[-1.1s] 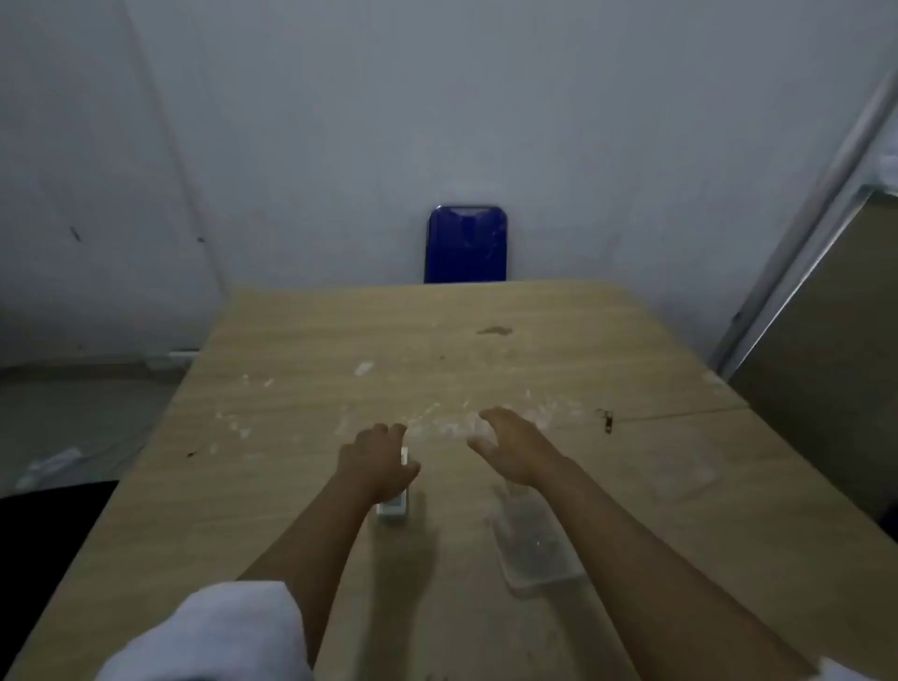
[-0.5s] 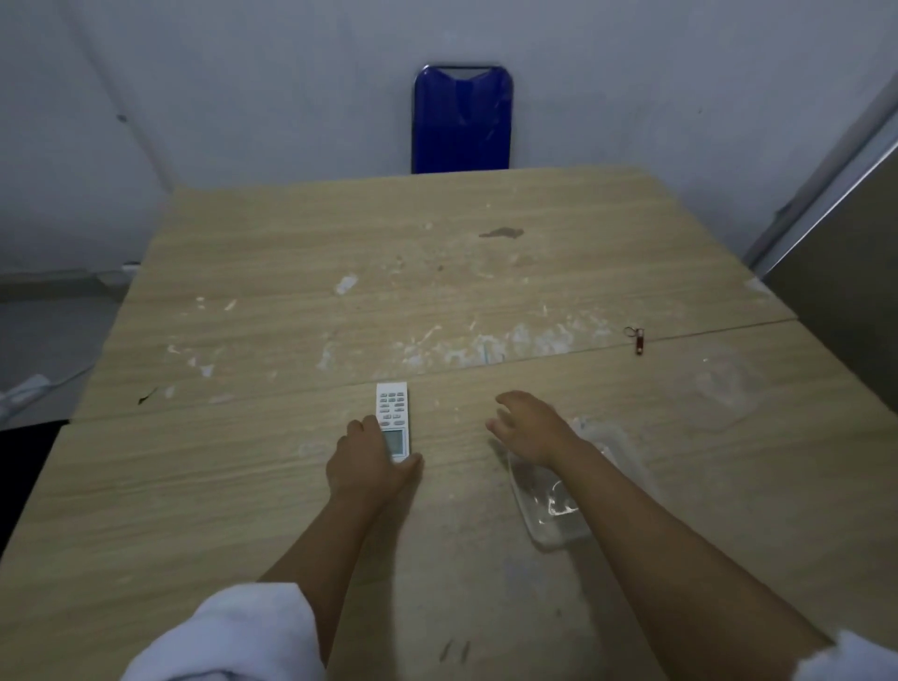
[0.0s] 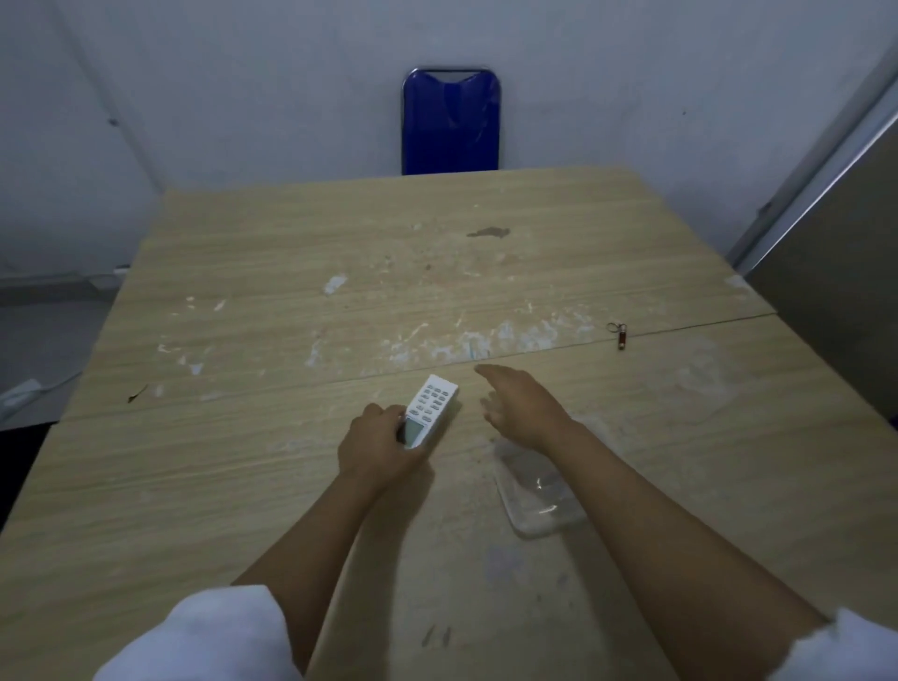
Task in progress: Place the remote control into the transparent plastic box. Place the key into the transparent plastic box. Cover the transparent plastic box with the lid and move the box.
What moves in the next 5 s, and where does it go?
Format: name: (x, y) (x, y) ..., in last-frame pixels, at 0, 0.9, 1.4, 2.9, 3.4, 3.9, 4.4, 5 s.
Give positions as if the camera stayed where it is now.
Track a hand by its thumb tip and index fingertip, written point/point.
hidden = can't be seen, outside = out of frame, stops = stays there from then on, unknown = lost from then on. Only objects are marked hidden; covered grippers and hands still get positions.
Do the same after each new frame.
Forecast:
white remote control: (427, 411) (563, 482) (559, 491) stops
small red key with ring: (622, 334) (622, 334) (622, 334) (594, 364) (547, 456) (541, 462) (545, 461) (550, 460)
left hand: (429, 441)/(410, 417) (509, 454)/(483, 432) (498, 452)/(490, 451) (499, 422)/(480, 411) (496, 465)/(491, 460) (493, 463)/(489, 458) (589, 405)/(579, 387) (675, 393)/(675, 388)
right hand: (485, 408)/(476, 365) (599, 475)/(585, 450) (587, 495)/(570, 459) (601, 377)/(593, 359) (572, 449)/(550, 451) (571, 452)/(547, 450) (693, 401)/(687, 401) (753, 375)/(746, 367)

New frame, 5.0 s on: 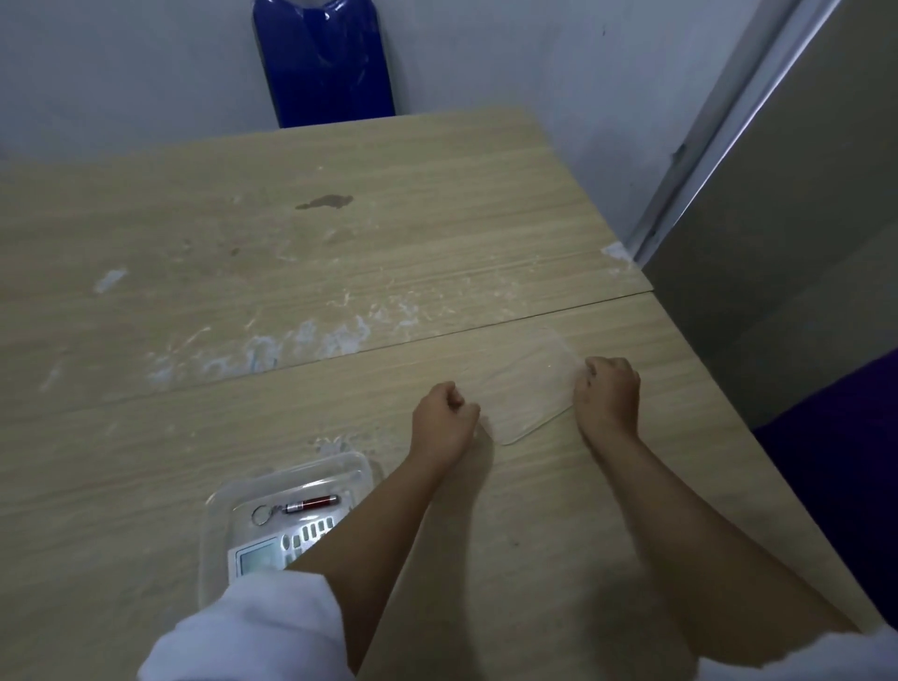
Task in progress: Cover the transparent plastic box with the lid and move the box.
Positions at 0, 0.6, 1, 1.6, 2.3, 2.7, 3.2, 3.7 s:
white remote control: (285, 550) (285, 550) (285, 550) (285, 550) (285, 550) (285, 550) (186, 518) outside
transparent plastic box: (285, 534) (285, 534) (285, 534) (285, 534) (285, 534) (299, 533) (198, 501) outside
small red key with ring: (300, 507) (300, 507) (300, 507) (300, 507) (300, 507) (300, 507) (190, 487) outside
transparent plastic lid: (521, 385) (453, 395) (304, 484) (285, 528) (272, 528) (285, 525) (176, 493) outside
left hand: (476, 410)/(477, 404) (369, 419)/(378, 410) (198, 512)/(208, 474) (182, 561)/(189, 520) (254, 599)/(233, 478) (254, 556)/(210, 473) (69, 541)/(96, 517) outside
right hand: (590, 378)/(592, 365) (543, 369)/(510, 401) (390, 479)/(385, 470) (386, 515)/(379, 482) (289, 527)/(336, 454) (351, 487)/(385, 446) (271, 483)/(262, 480) (37, 485)/outside

